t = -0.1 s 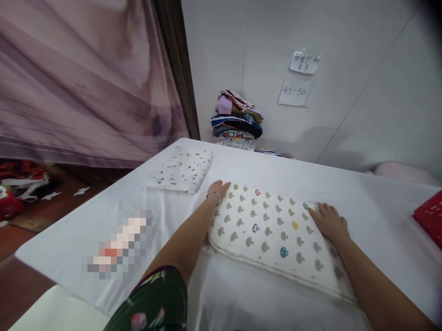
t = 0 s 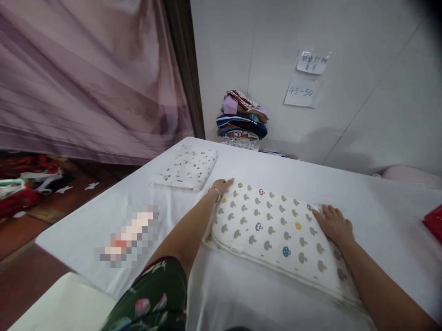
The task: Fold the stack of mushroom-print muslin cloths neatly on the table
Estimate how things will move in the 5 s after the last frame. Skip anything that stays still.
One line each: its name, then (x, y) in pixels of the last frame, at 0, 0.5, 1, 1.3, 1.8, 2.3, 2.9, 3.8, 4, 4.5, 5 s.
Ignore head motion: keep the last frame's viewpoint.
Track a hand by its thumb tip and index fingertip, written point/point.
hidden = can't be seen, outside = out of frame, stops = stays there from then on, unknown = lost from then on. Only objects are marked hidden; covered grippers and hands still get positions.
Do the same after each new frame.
mushroom-print muslin cloth stack: (278, 232) (284, 235) (281, 237) (280, 237) (281, 237) (281, 237) (279, 237) (278, 228) (277, 225) stops
left hand: (232, 180)/(228, 187) (217, 206)/(219, 205) (218, 211)/(220, 204) (221, 209)/(222, 204) (222, 211)/(222, 206) (222, 213)/(220, 214) (219, 212)/(218, 214) (219, 204)/(219, 209) (224, 209)/(219, 205) stops
right hand: (316, 211)/(321, 205) (257, 225)/(256, 214) (214, 221)/(221, 213) (219, 220)/(222, 216) (224, 219)/(223, 215) (223, 220)/(222, 215) (218, 226)/(220, 224) (217, 251)/(218, 237) (239, 252)/(241, 237) (393, 295)/(379, 281) (377, 296)/(383, 305)

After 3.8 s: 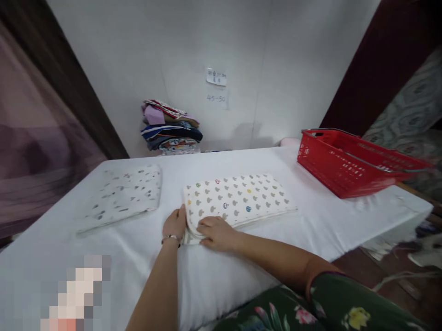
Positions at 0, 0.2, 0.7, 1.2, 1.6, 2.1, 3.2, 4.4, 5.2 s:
left hand: (185, 208)/(187, 214) (192, 210)/(185, 211) (193, 211)/(186, 213) (194, 211)/(185, 213) (194, 211)/(186, 213) (194, 210)/(187, 213) (194, 211)/(186, 212) (193, 226)/(182, 218) (202, 223)/(194, 211)
right hand: (201, 243)/(197, 234) (219, 230)/(216, 220) (295, 197)/(290, 195) (293, 204)/(296, 206) (292, 206)/(300, 211) (293, 206)/(298, 209) (294, 206)/(300, 210) (293, 208)/(295, 206) (265, 203)/(263, 193)

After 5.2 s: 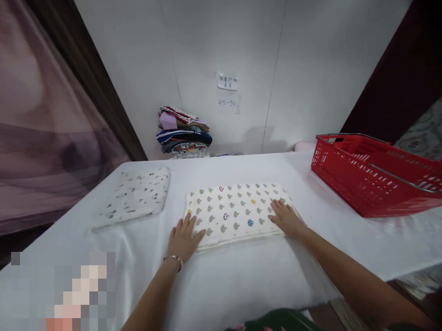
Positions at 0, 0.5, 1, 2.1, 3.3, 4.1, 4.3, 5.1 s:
mushroom-print muslin cloth stack: (238, 211) (242, 210) (240, 213) (242, 212) (238, 210) (251, 210) stops
left hand: (202, 231)/(196, 218) (223, 195)/(216, 186) (216, 195)/(207, 188) (211, 191)/(204, 186) (206, 201)/(197, 193) (206, 211)/(196, 203) (199, 211)/(190, 204) (188, 240)/(181, 238)
right hand: (270, 216)/(270, 204) (234, 200)/(234, 188) (235, 194)/(236, 186) (283, 191)/(283, 188) (283, 206)/(282, 200) (293, 207)/(288, 206) stops

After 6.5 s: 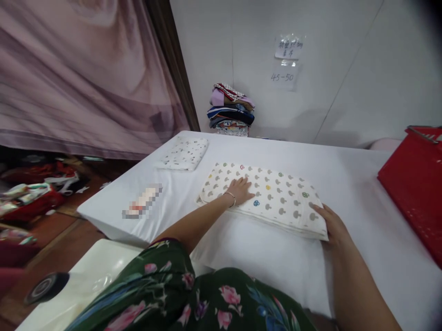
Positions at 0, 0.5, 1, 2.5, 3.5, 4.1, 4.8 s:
mushroom-print muslin cloth stack: (261, 193) (259, 192) (237, 191) (223, 189) (226, 188) (228, 188) (258, 194)
left hand: (255, 193)/(252, 183) (272, 194)/(271, 187) (231, 168)/(245, 170) (206, 185)/(207, 183) (205, 185)/(206, 192) (205, 185)/(204, 187) (240, 220)/(240, 213)
right hand: (311, 207)/(309, 201) (313, 199)/(307, 194) (250, 168)/(253, 163) (222, 173)/(223, 166) (214, 172)/(215, 166) (247, 177)/(257, 171) (282, 181)/(284, 172)

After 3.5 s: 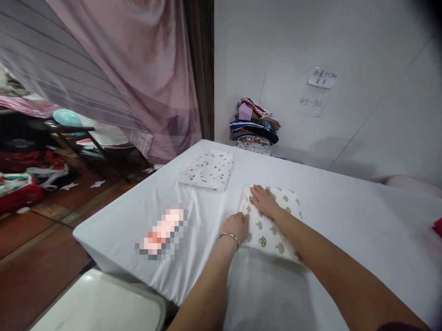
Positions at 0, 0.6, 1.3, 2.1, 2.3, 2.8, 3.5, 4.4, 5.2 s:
mushroom-print muslin cloth stack: (270, 221) (272, 221) (313, 236) (318, 237) (322, 239) (320, 236) (317, 234) stops
left hand: (247, 215)/(244, 223) (247, 215)/(240, 215) (304, 276)/(292, 260) (271, 217)/(273, 206) (275, 216)/(276, 206) (274, 213)/(275, 206) (269, 212)/(273, 206) stops
right hand: (251, 198)/(250, 189) (299, 212)/(304, 203) (342, 223)/(340, 210) (373, 306)/(364, 288) (358, 304)/(352, 286) (356, 304)/(346, 284) (347, 306)/(336, 292) (357, 304)/(343, 288) (343, 308)/(335, 295)

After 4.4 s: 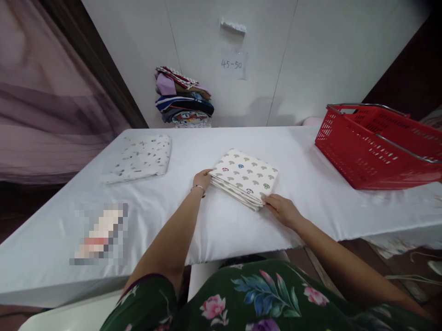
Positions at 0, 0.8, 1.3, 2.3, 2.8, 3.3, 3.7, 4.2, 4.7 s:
right hand: (267, 205)/(261, 201) (261, 212)/(258, 207) (262, 208)/(259, 206) (255, 202)/(248, 189) (253, 204)/(248, 193) (250, 195)/(244, 187) (246, 200)/(242, 189) (252, 201)/(242, 192) (227, 190)/(223, 177)

